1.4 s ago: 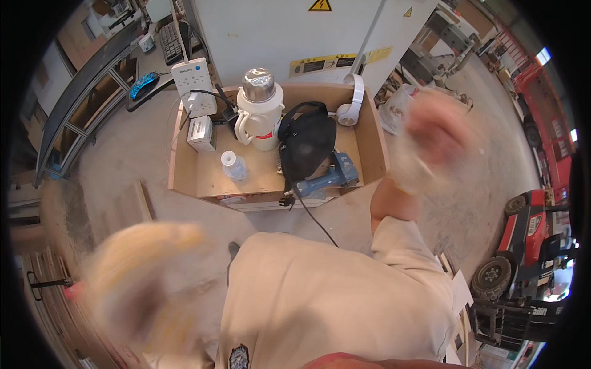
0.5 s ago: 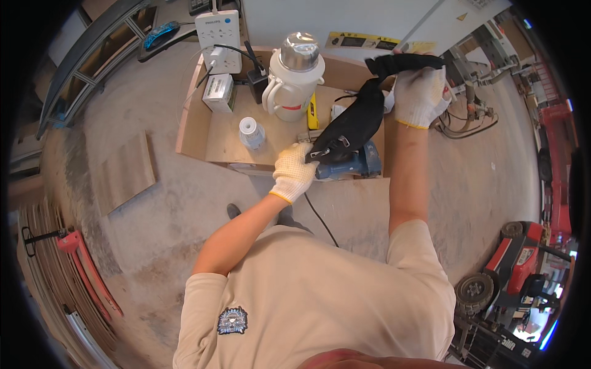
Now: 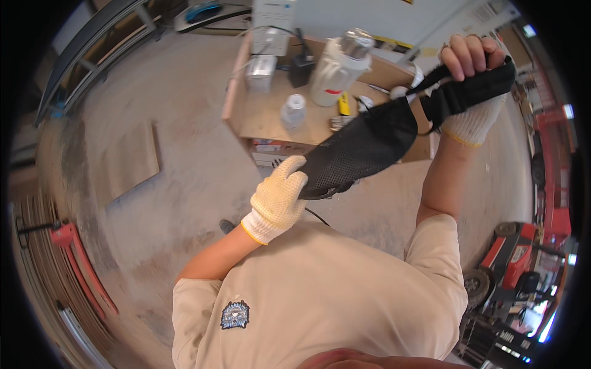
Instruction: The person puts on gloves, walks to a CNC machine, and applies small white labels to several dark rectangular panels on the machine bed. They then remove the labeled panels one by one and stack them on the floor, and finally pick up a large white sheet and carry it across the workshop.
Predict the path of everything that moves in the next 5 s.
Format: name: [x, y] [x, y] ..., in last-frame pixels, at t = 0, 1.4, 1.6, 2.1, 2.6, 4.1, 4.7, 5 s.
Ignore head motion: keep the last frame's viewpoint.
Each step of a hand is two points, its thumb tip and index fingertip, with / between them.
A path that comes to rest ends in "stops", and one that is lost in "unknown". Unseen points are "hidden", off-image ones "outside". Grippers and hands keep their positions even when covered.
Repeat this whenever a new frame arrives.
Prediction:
black waist bag: [360, 148] [76, 237] [76, 246] [73, 253] hidden hidden hidden hidden
left hand: [300, 196]/[302, 179] [70, 248]/[73, 246] [66, 249]/[68, 245] [82, 279]/[76, 276] [156, 302]/[161, 300] [137, 305]/[144, 306] [124, 312]/[129, 309] [109, 321]/[113, 321]
right hand: [504, 53]/[492, 55] [67, 234]/[70, 238] [67, 242]/[70, 247] [67, 241]/[69, 239] [70, 257]/[72, 255] [76, 263]/[77, 261] [76, 257]/[77, 255] [71, 248]/[72, 246]

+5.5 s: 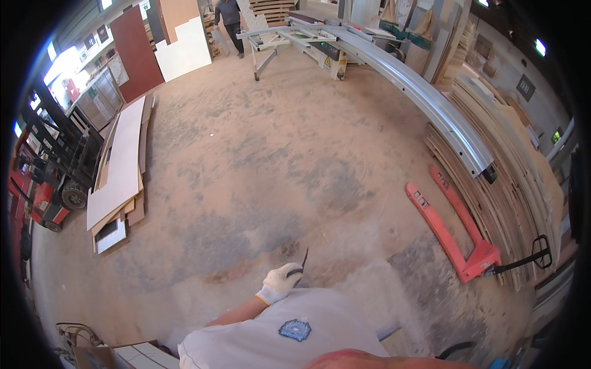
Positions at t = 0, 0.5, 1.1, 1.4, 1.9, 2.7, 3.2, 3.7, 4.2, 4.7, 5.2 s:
left hand: [299, 273]/[299, 264] [273, 252]/[275, 252] [324, 266]/[323, 263] [333, 295]/[334, 296] [331, 340]/[331, 333] outside outside outside unknown
right hand: [426, 356]/[423, 355] [382, 285]/[372, 288] [358, 287]/[363, 282] [332, 303]/[337, 299] [331, 338]/[335, 335] outside outside unknown

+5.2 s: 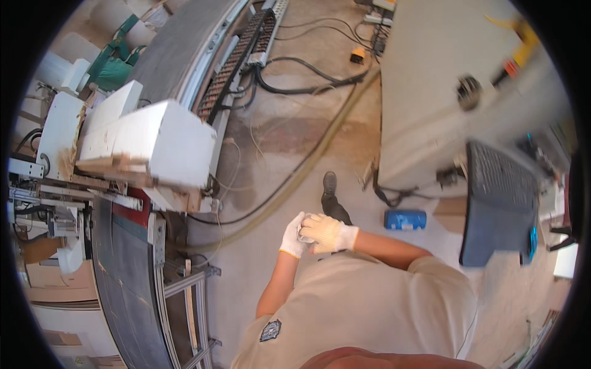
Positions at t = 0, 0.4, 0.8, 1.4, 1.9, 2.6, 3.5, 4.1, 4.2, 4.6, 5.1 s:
strip of white printed labels: [304, 232] [282, 109] [192, 116] [180, 141] [217, 51] outside outside outside outside outside outside
left hand: [300, 210]/[310, 212] [277, 103]/[277, 101] [182, 118]/[184, 116] [175, 141]/[178, 144] [200, 63]/[205, 65] outside outside outside outside outside outside
right hand: [313, 245]/[303, 231] [331, 127]/[326, 117] [370, 126]/[375, 128] [286, 48]/[287, 50] [266, 32]/[268, 34] outside outside stops

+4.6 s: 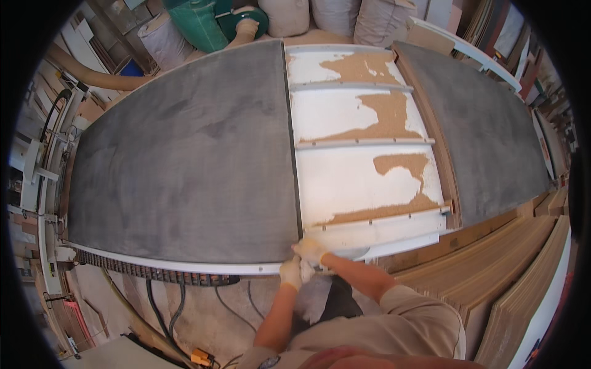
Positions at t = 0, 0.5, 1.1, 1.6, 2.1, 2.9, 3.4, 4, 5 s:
strip of white printed labels: [307, 270] [309, 273] [228, 313] [150, 337] [101, 323] [71, 310] [74, 308] [62, 295] [50, 275]
left hand: [302, 260]/[298, 260] [301, 257]/[304, 261] [207, 307]/[213, 304] [156, 340]/[138, 334] [100, 324]/[93, 319] [72, 311]/[68, 308] [73, 309]/[73, 308] [62, 298]/[62, 296] [53, 279]/[50, 278]
right hand: [291, 248]/[300, 251] [293, 247]/[303, 253] [225, 309]/[224, 305] [145, 330]/[150, 336] [99, 320]/[103, 319] [70, 307]/[71, 306] [75, 303]/[75, 303] [71, 301]/[73, 302] [50, 277]/[51, 275]

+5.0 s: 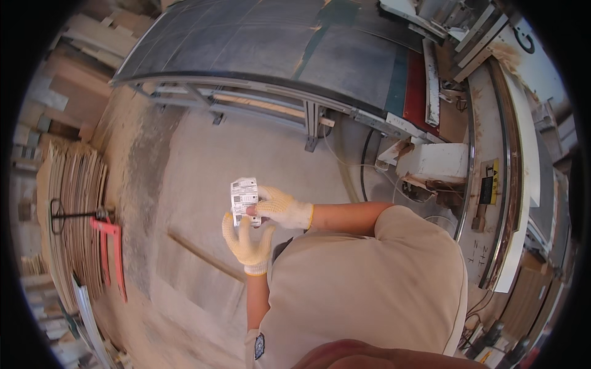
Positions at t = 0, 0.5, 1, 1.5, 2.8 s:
strip of white printed labels: [245, 200] [227, 101] [239, 57] [211, 37] [118, 79]
left hand: [264, 223]/[238, 215] [230, 113]/[229, 105] [232, 61]/[240, 55] [214, 46]/[206, 37] [116, 82]/[120, 77]
right hand: [249, 211]/[241, 198] [234, 112]/[234, 97] [242, 51]/[242, 53] [216, 30]/[216, 33] [119, 73]/[120, 74]

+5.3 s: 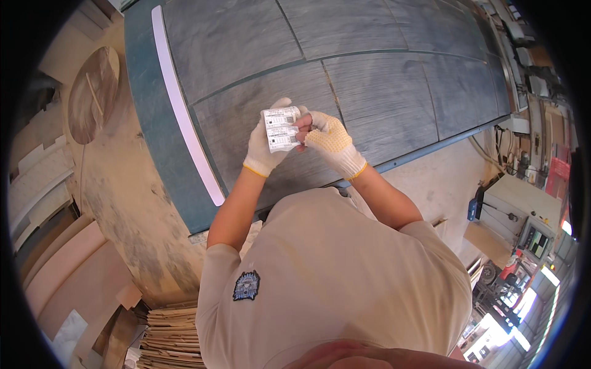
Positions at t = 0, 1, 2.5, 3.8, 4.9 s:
strip of white printed labels: [282, 129] [274, 129] [464, 171] [479, 168] [457, 125]
left hand: [259, 112]/[286, 99] [242, 114]/[265, 100] [460, 184]/[462, 176] [477, 170]/[480, 167] [453, 126]/[453, 126]
right hand: [298, 135]/[294, 128] [295, 128]/[289, 123] [464, 184]/[465, 177] [406, 226]/[403, 224] [465, 117]/[463, 117]

